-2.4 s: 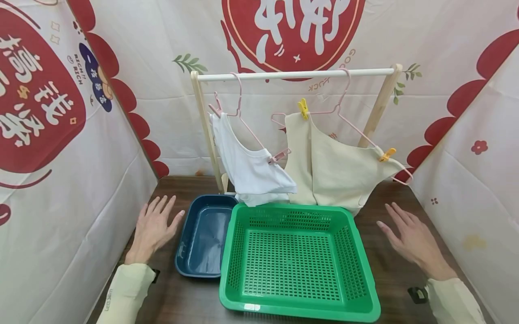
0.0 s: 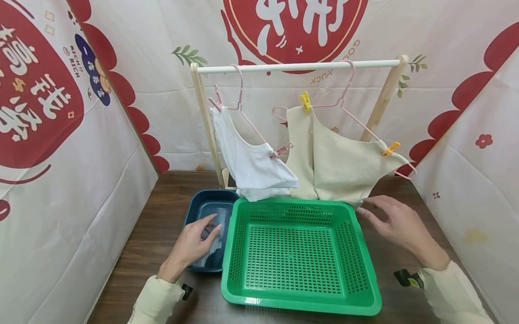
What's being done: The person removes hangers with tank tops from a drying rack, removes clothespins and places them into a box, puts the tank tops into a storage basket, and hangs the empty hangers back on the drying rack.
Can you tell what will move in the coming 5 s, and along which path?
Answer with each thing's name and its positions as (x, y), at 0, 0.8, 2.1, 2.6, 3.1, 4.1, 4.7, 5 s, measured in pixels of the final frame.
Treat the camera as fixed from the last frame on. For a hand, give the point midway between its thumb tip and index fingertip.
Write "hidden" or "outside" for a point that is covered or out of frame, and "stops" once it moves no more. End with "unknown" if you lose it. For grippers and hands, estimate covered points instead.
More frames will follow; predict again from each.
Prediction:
pink wire hanger: (341, 103) (341, 103) (341, 103) (341, 103) (341, 103) (339, 104) (339, 99) (345, 94)
orange clothespin: (392, 148) (392, 148) (392, 148) (392, 148) (393, 148) (391, 147) (394, 141) (400, 140)
left hand: (228, 222) (239, 226) (244, 227) stops
right hand: (371, 207) (375, 196) (396, 168) (405, 154) (395, 157) (388, 161) (391, 155) (396, 154)

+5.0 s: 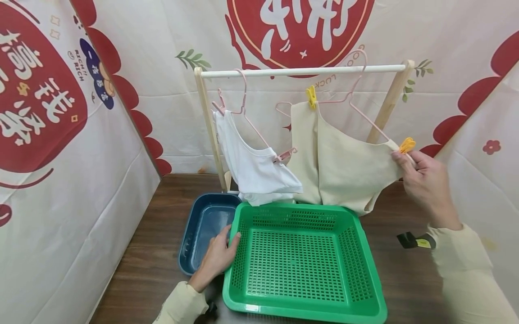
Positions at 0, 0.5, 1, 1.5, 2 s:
pink wire hanger: (349, 98) (356, 91) (360, 87) (362, 90) (367, 93)
beige tank top: (342, 164) (347, 161) (350, 162) (351, 165) (352, 169)
orange clothespin: (406, 146) (418, 142) (427, 142) (432, 147) (438, 156)
right hand: (402, 160) (413, 157) (419, 156) (423, 161) (426, 169)

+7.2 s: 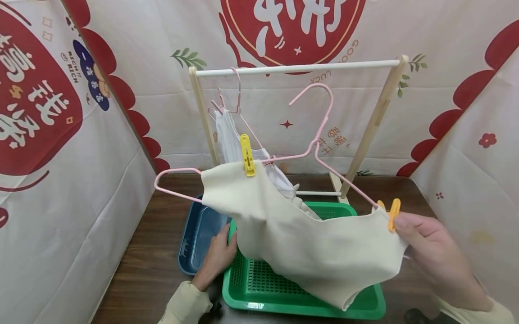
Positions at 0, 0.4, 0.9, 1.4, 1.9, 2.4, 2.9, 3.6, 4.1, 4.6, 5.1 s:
pink wire hanger: (315, 148) (304, 172) (308, 177) (311, 182) (314, 186) (308, 189) (305, 191) (303, 195) stops
beige tank top: (307, 243) (304, 247) (306, 249) (309, 252) (311, 254) (308, 255) stops
yellow clothespin: (247, 156) (249, 177) (256, 181) (263, 184) (270, 188) (268, 192) (269, 196) (269, 201) stops
orange clothespin: (392, 214) (377, 224) (376, 227) (375, 229) (374, 231) (367, 230) (361, 229) stops
right hand: (396, 226) (381, 234) unknown

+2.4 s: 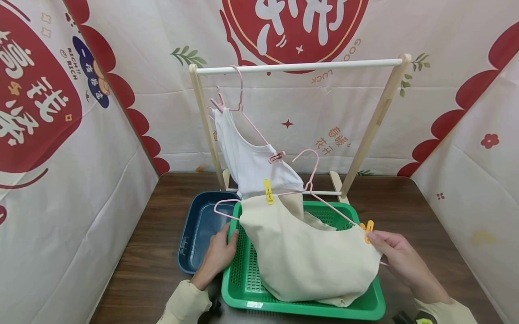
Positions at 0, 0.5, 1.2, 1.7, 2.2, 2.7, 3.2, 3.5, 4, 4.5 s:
pink wire hanger: (309, 189) (305, 191) (304, 195) (305, 195) (303, 196) stops
yellow clothespin: (268, 192) (269, 196) (269, 200) (269, 200) (267, 202) stops
left hand: (246, 228) (246, 226) (246, 226) (247, 228) (236, 229) (240, 222) (257, 209) (266, 202) (272, 201) (277, 204)

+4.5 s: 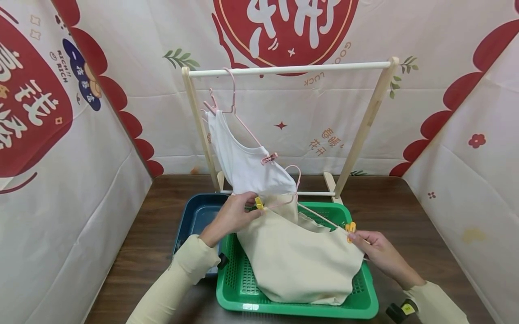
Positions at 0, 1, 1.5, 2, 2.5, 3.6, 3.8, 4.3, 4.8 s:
yellow clothespin: (259, 204) (259, 206) (259, 208) (261, 210) (262, 211) (252, 205) (250, 204) (250, 203) (239, 202)
left hand: (270, 205) (272, 210) (272, 212) (272, 211) (272, 212) (264, 207) (262, 206) (260, 202) (249, 201)

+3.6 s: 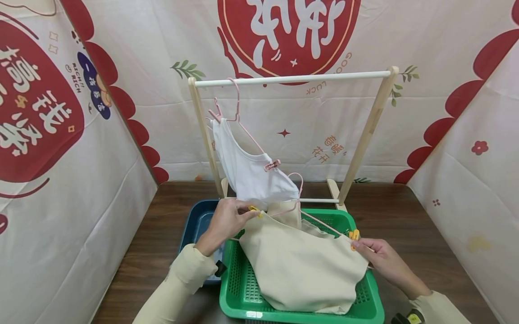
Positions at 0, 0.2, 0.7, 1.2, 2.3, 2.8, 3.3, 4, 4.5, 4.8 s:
yellow clothespin: (255, 211) (254, 210) (253, 208) (243, 207) (217, 210) (210, 214) (202, 219) (199, 225) (199, 229) (199, 231)
left hand: (267, 212) (265, 211) (264, 207) (253, 206) (229, 210) (220, 213) (212, 218) (210, 226) (210, 229) (210, 232)

